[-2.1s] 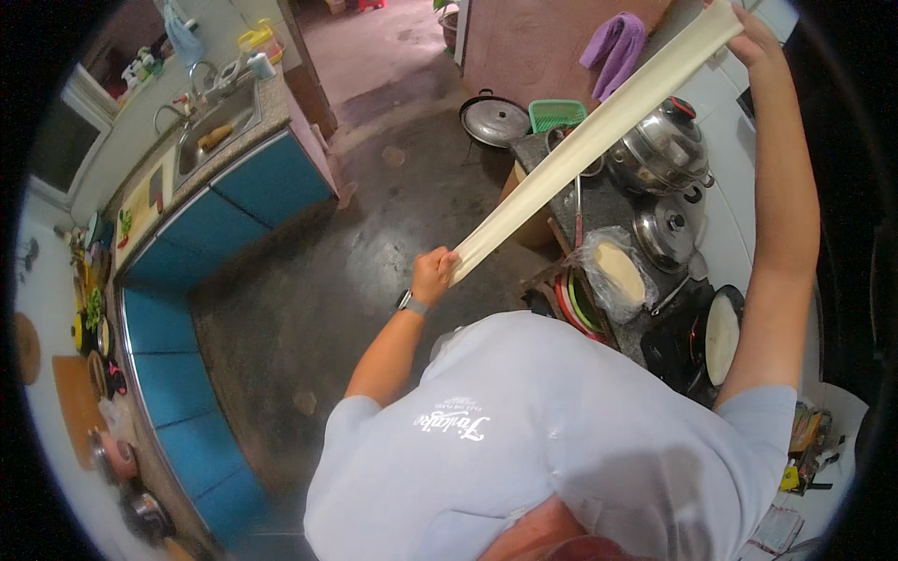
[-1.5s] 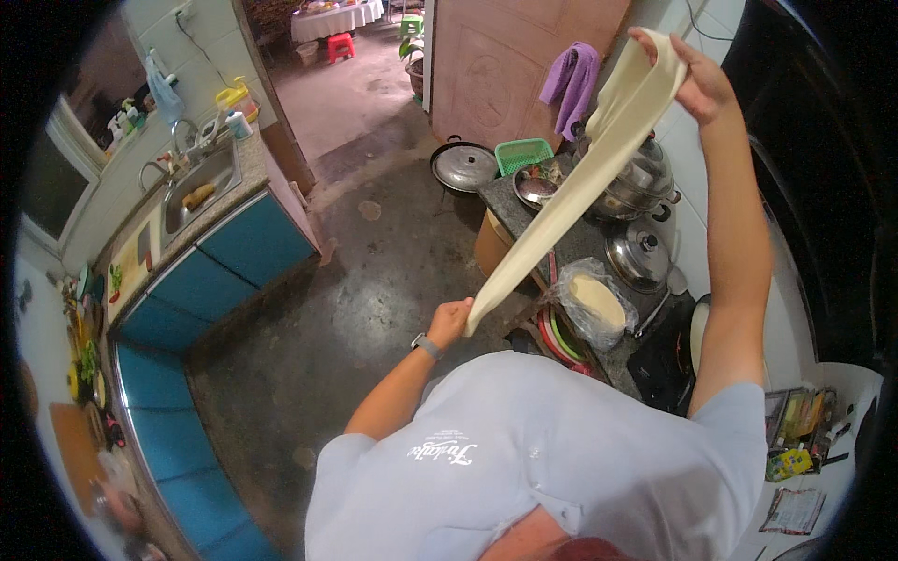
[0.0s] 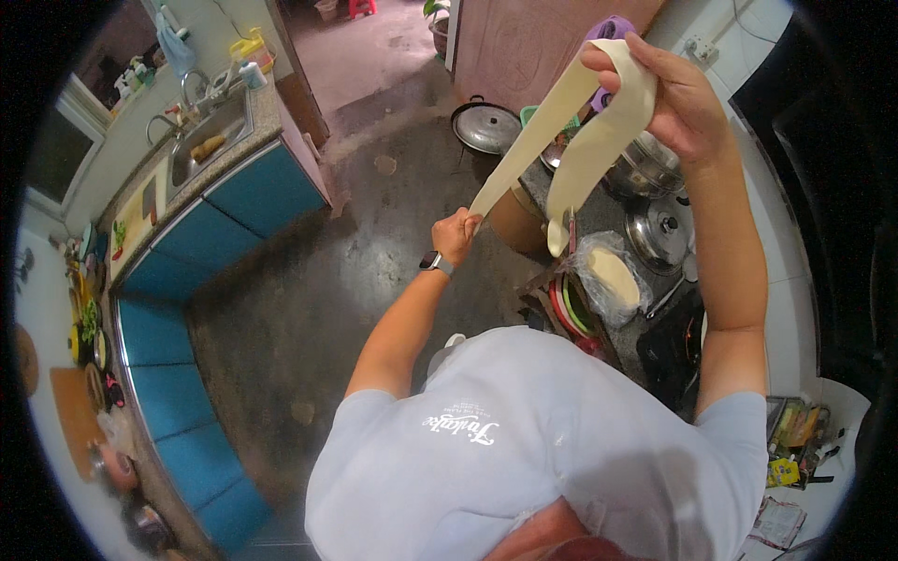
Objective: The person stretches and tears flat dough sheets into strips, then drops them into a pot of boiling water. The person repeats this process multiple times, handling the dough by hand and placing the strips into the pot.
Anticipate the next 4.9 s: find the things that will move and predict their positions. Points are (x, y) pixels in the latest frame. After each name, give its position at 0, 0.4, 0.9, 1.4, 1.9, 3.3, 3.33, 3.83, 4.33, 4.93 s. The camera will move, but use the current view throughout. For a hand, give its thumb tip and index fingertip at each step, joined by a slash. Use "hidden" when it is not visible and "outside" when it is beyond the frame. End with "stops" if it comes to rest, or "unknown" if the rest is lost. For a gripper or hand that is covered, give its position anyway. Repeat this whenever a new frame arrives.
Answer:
long pale dough strip: (603, 98) (560, 120) (534, 151) (514, 203) (512, 207) (453, 94) (453, 91) (451, 107) (447, 92) (430, 118)
left hand: (477, 217)/(473, 216) (507, 169)/(505, 154) (537, 147)/(546, 153) (545, 177)/(541, 192) (507, 239)/(494, 264) (450, 2)/(476, 8) outside outside outside outside
right hand: (640, 40)/(593, 46) (596, 51)/(555, 51) (558, 82)/(523, 84) (555, 139)/(511, 140) (556, 144)/(542, 142) (481, 158)/(448, 159) (482, 162)/(448, 161) (457, 200)/(438, 201) (487, 210)/(471, 211) (495, 265)/(492, 258)

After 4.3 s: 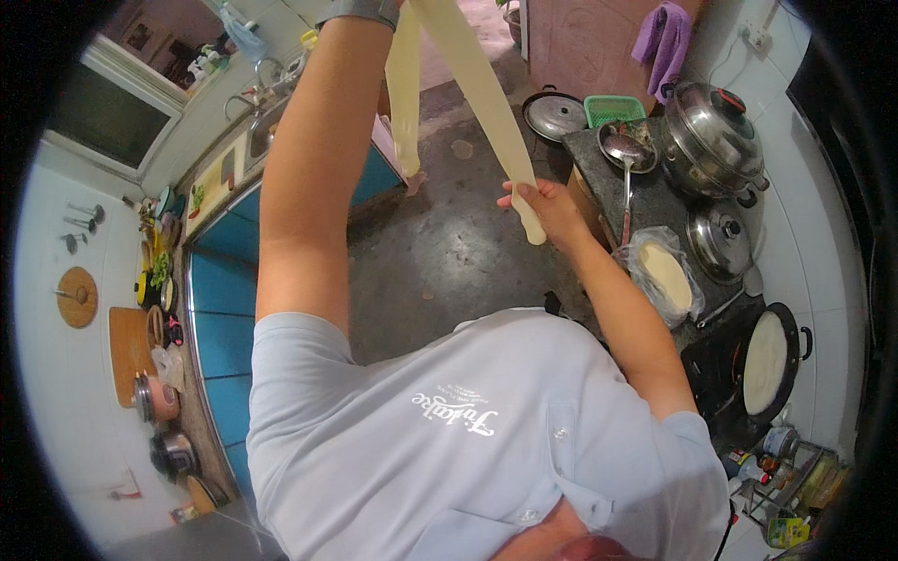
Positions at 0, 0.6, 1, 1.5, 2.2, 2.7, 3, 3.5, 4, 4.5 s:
long pale dough strip: (470, 77) (457, 101) (458, 108) (436, 68) (497, 54) (567, 138) (593, 152) (587, 146) (606, 180) (595, 156)
left hand: outside outside outside outside outside (569, 33)/(587, 44) (607, 59)/(617, 74) (612, 72)/(616, 83) (609, 85)/(612, 103) (618, 97)/(613, 117)
right hand: (519, 188)/(507, 189) (528, 243)/(528, 237) (541, 262)/(541, 265) (559, 271)/(558, 275) (540, 148)/(552, 113) (568, 82)/(559, 93) (606, 92)/(586, 107) (594, 117)/(597, 114) (620, 140)/(609, 140) (601, 133)/(599, 118)

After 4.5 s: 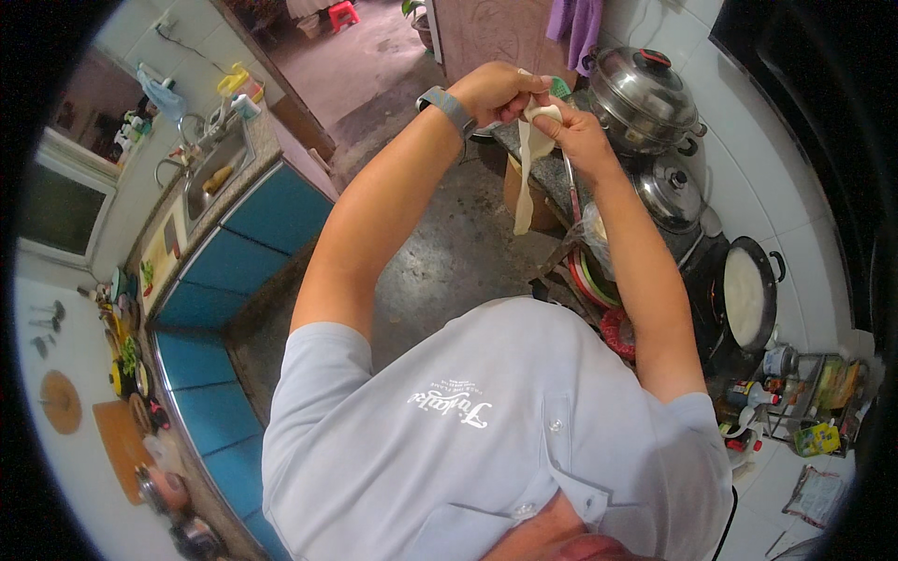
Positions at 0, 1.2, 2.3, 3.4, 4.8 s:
long pale dough strip: (533, 143) (518, 136) (516, 154) (513, 200) (530, 204)
left hand: (547, 80)/(544, 101) (489, 123)/(485, 119) (512, 174)/(510, 182) (501, 171)/(513, 180) (508, 183)/(524, 188)
right hand: (536, 119)/(529, 105) (538, 78)/(521, 94) (515, 101)/(506, 116) (522, 202)/(531, 191) (537, 195)/(530, 188)

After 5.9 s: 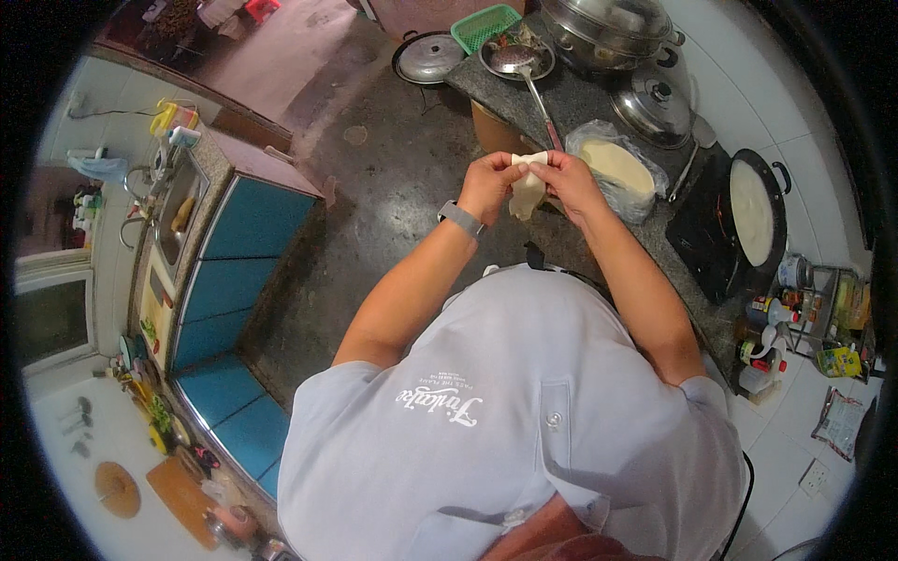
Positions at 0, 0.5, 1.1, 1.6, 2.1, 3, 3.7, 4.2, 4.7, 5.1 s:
long pale dough strip: (526, 185) (538, 170) (562, 195) (667, 220) (292, 137) (643, 116) (751, 155) (792, 175) (804, 198) (796, 202)
torn dough strip: hidden hidden hidden hidden (842, 295) (751, 181) (747, 184) hidden hidden hidden
left hand: (524, 165)/(523, 165) (509, 147)/(516, 144) (301, 143)/(313, 138) (286, 136)/(294, 134) (265, 98)/(276, 98) (646, 66)/(649, 70) (763, 112)/(763, 119) (812, 144)/(808, 150) (828, 180)/(824, 183) (810, 186)/(807, 187)
right hand: (534, 166)/(529, 164) (577, 149)/(565, 143) (813, 239)/(810, 225) (863, 318)/(864, 310) (873, 288)/(872, 278) (763, 173)/(763, 171) (760, 173)/(761, 174) (807, 176)/(801, 178) (823, 179)/(819, 184) (813, 191)/(810, 197)

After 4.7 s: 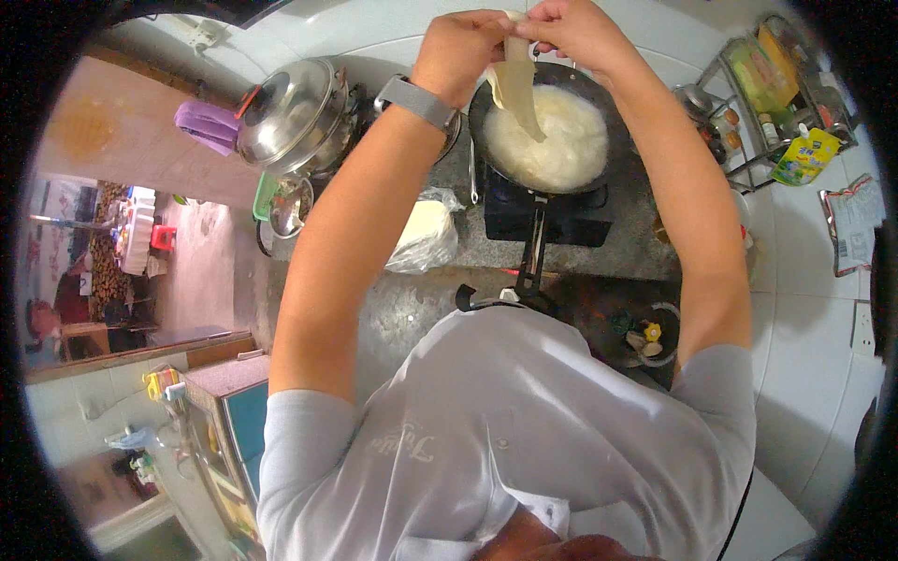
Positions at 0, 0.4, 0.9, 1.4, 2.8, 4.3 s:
long pale dough strip: (515, 81) (536, 85) (507, 80) (503, 109) hidden hidden
left hand: (508, 21)/(518, 28) (529, 46)/(534, 50) (488, 58)/(493, 60) (505, 76)/(510, 76) (380, 253)/(377, 255) (376, 259)/(375, 266)
right hand: (514, 26)/(523, 34) (541, 45)/(551, 53) (595, 39)/(597, 44) (594, 85)/(606, 86) (392, 206)/(400, 201) (387, 232)/(386, 230)

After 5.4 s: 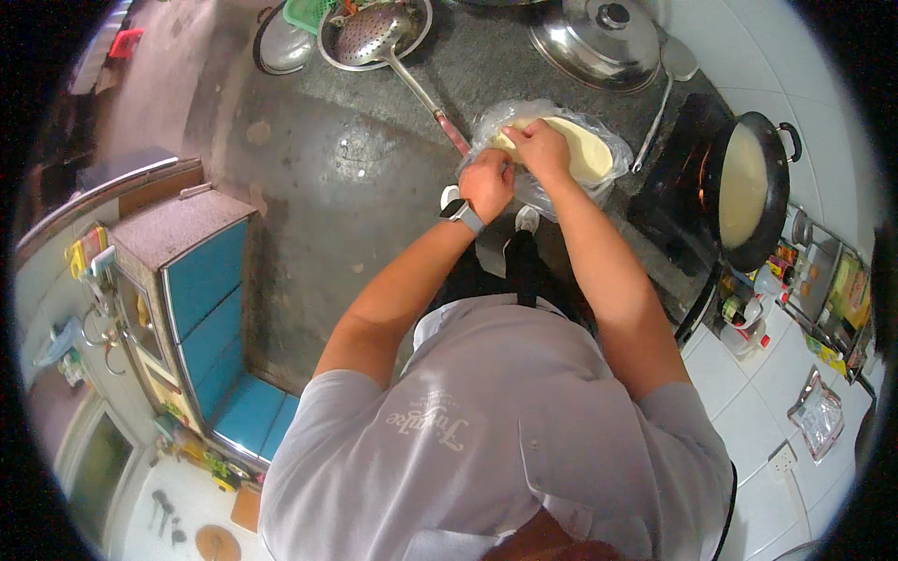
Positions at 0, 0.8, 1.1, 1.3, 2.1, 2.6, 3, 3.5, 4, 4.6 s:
flat oval dough sheet: (572, 146) (572, 147) (664, 165) (686, 173) (788, 235) (825, 229) (788, 210) (778, 195) (768, 196) (765, 205)
left hand: (510, 168)/(506, 159) (515, 167)/(505, 150) (514, 166)/(505, 150) (557, 185)/(550, 148) (795, 208)/(796, 185) (829, 187)/(828, 185) (780, 158)/(786, 163) (766, 150)/(766, 145) (755, 134)/(753, 128) (749, 140)/(749, 135)
right hand: (507, 131)/(528, 135) (638, 149)/(626, 136) (707, 170)/(690, 147) (723, 177)/(715, 157) (816, 279)/(792, 277) (796, 264)/(802, 226) (790, 239)/(793, 214) (785, 239)/(784, 218) (784, 239)/(782, 219) (790, 241)/(785, 227)

